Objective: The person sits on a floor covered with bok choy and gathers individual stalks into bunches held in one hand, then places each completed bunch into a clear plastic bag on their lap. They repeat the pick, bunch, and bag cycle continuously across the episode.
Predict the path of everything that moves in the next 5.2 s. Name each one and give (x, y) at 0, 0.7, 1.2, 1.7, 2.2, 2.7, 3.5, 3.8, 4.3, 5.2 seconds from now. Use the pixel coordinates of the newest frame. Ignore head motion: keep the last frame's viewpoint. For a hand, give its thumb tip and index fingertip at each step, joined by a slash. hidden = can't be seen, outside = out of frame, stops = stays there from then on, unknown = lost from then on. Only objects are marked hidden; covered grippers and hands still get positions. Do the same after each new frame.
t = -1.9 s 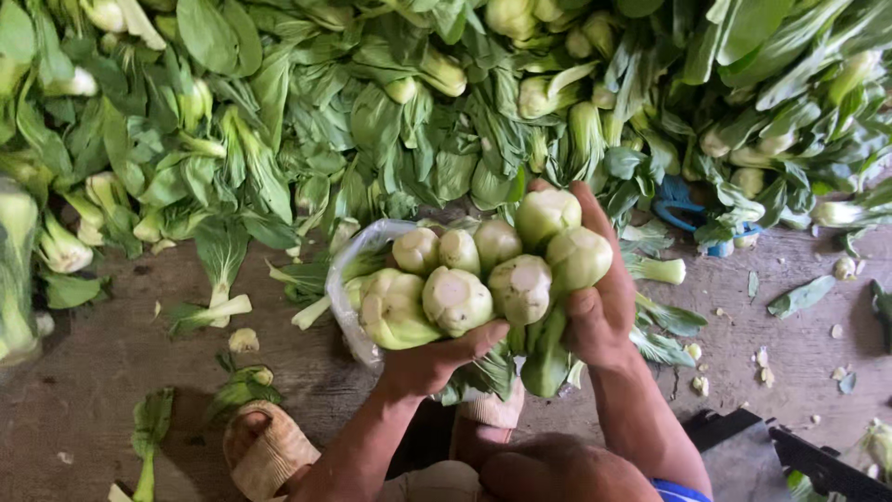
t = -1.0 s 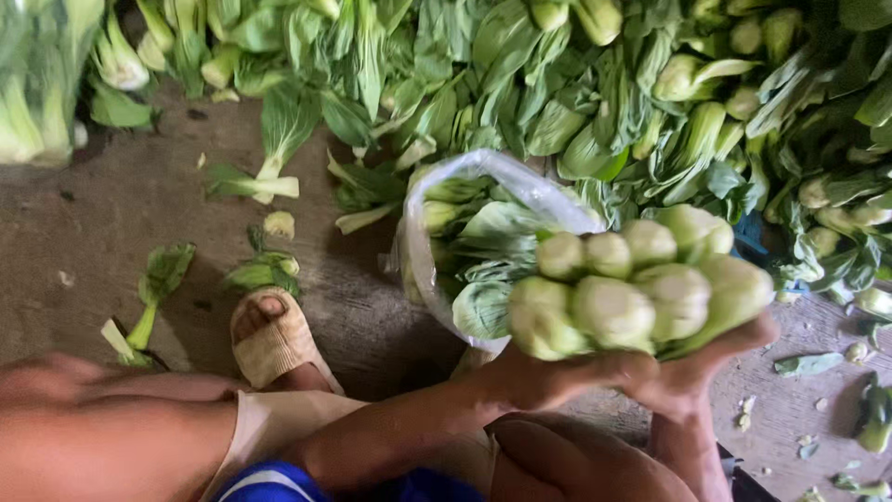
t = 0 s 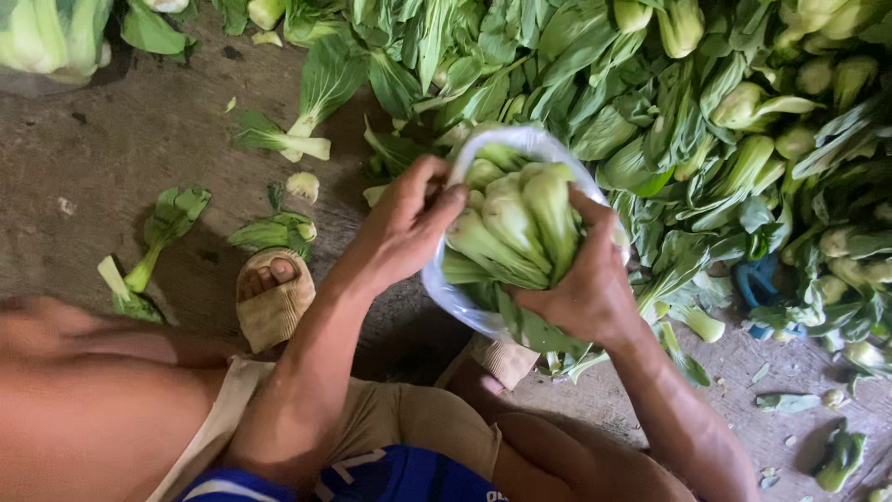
open clear plastic bag: (509, 223) (529, 225) (528, 207) (530, 227) (525, 238) (523, 244) (532, 252) (541, 274) (562, 295) (563, 297)
bunch of bok choy: (519, 234) (518, 242) (536, 202) (536, 202) (544, 211) (545, 213) (573, 283) (573, 283) (573, 283) hidden
left hand: (457, 190)/(454, 189) (527, 116)/(538, 110) (453, 221)/(439, 198) (453, 259)/(441, 249) (437, 249)/(423, 244) (504, 123)/(489, 128) (508, 248)/(536, 162) (473, 333)/(547, 237) (463, 307)/(529, 253) (710, 245)/(704, 192)
right hand: (507, 291)/(570, 200) (502, 186)/(520, 121) (484, 289)/(465, 259) (460, 285)/(461, 267) (489, 264)/(468, 215) (467, 218)/(477, 192) (606, 265)/(609, 258) (634, 297)/(653, 310) (640, 343)/(658, 337) unknown

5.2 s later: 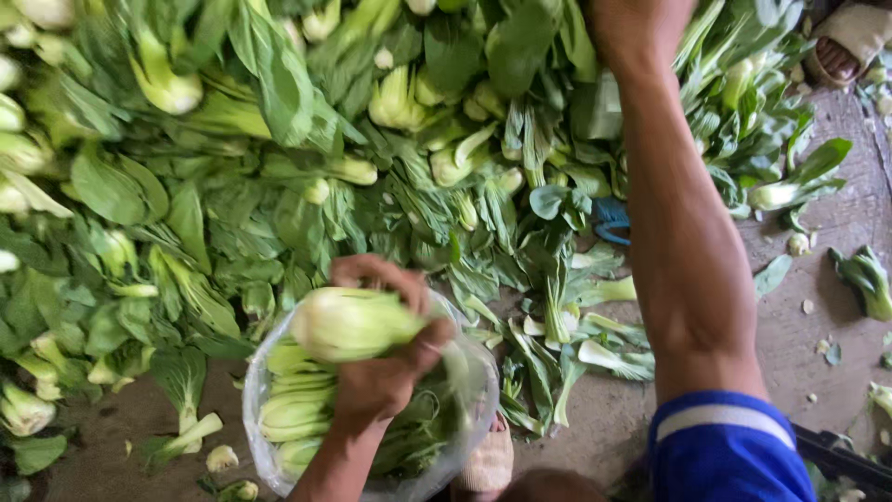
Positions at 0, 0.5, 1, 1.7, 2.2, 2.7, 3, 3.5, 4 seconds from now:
bunch of bok choy: (360, 325) (369, 296) (110, 470) (157, 338) (205, 302) (175, 298) (175, 329) (131, 305) (133, 290)
left hand: (388, 313)/(377, 268) (416, 303)/(380, 248) (236, 433)/(210, 382) (219, 334)/(139, 256) (277, 339)/(115, 256) (241, 370)/(43, 239) (240, 424)/(106, 241) (203, 360)/(106, 254) (197, 338)/(120, 239)

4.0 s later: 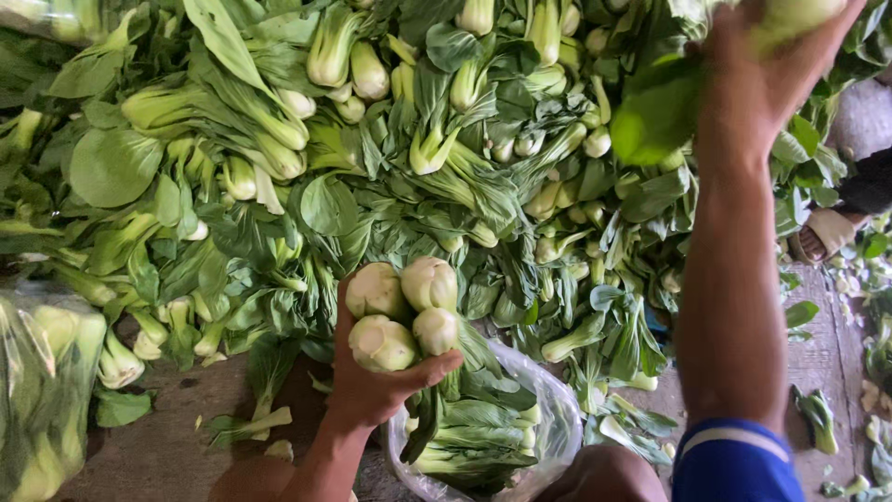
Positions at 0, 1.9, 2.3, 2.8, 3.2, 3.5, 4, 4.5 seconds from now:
bunch of bok choy: (404, 317) (357, 309) (330, 322) (355, 311) (358, 313) (352, 312) (359, 333) (250, 317)
left hand: (453, 363)/(392, 276) (424, 352)/(321, 268) (404, 372)/(297, 296) (418, 352)/(330, 279) (418, 355)/(343, 284) (409, 344)/(339, 279) (432, 381)/(396, 314) (304, 356)/(267, 308)
right hand: (709, 31)/outside (490, 12)/outside (523, 87)/(520, 18) (481, 65)/(530, 5) (520, 59)/(528, 51) (528, 88)/(566, 48) (465, 376)/(429, 252) (435, 162)/(406, 139)

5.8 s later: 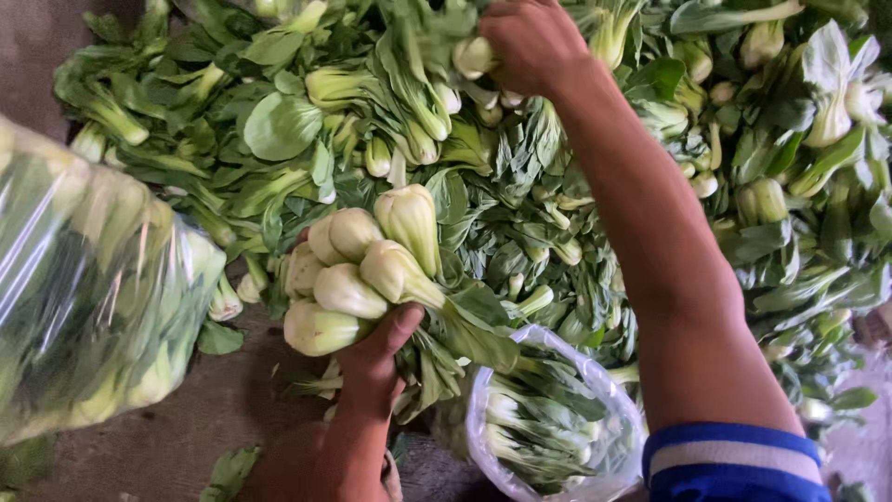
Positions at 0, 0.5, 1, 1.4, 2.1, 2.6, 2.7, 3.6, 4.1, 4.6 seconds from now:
open clear plastic bag: (551, 416) (551, 416) (551, 416) (551, 416) (487, 425) (513, 451) (514, 448) (523, 438) (474, 422) (539, 461)
bunch of bok choy: (369, 275) (352, 295) (453, 457) (464, 501) (546, 454) (542, 478) (538, 476) (523, 452) hidden hidden
left hand: (417, 315)/(386, 273) (407, 329)/(383, 282) outside/(463, 433) outside/(476, 476) (528, 490)/(533, 402) outside/(545, 457) (541, 498)/(544, 438) (584, 487)/(587, 430) outside/(531, 434) (507, 490)/(530, 436)
right hand: (503, 71)/(494, 54) (590, 21)/outside outside/(556, 405) outside/(540, 446) (581, 441)/(581, 439) (606, 448)/(606, 465) (616, 447)/(614, 467) (616, 446)/(620, 451) outside outside

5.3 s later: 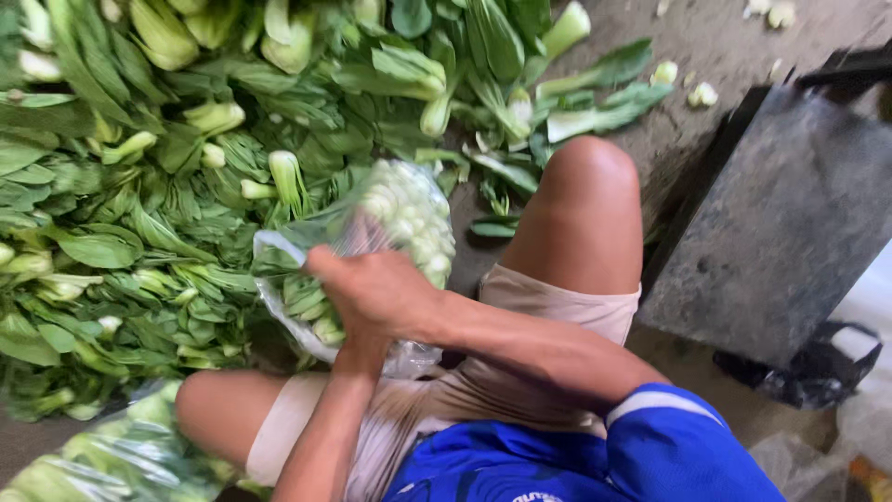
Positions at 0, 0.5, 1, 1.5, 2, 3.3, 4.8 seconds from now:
open clear plastic bag: (360, 265) (325, 253) stops
bunch of bok choy: hidden hidden (429, 59) (417, 134) (455, 242) (397, 300) hidden
left hand: (352, 269)/(354, 261) (391, 292)/(373, 267) (372, 307)/(358, 297) (454, 202)/(444, 145) (470, 281)/(473, 188) (429, 331)/(368, 230) unknown
right hand: (331, 285)/(319, 267) (429, 93)/(426, 28) (409, 90)/(454, 68) (480, 204)/(471, 154) (514, 209)/(473, 173) outside outside

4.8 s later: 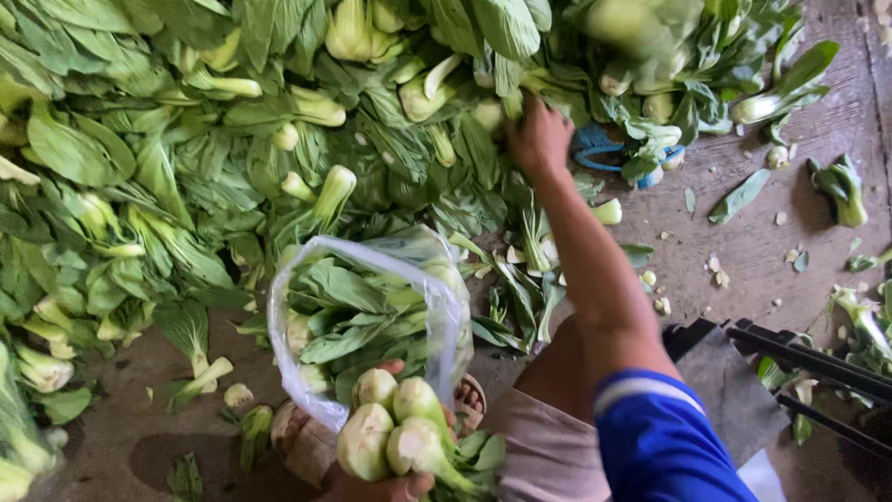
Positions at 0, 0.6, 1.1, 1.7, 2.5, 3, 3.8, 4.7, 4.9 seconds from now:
bunch of bok choy: hidden hidden (416, 329) hidden hidden (413, 360) (504, 376) (346, 332) (351, 317)
right hand: (503, 116)/(528, 103) (537, 104)/(575, 71) (482, 320)/(473, 238) (471, 169)/(463, 169) (534, 163)/(578, 125) (559, 302)/(521, 240) (498, 442)/(556, 290) (347, 304)/(331, 258) (313, 252)/(305, 217)

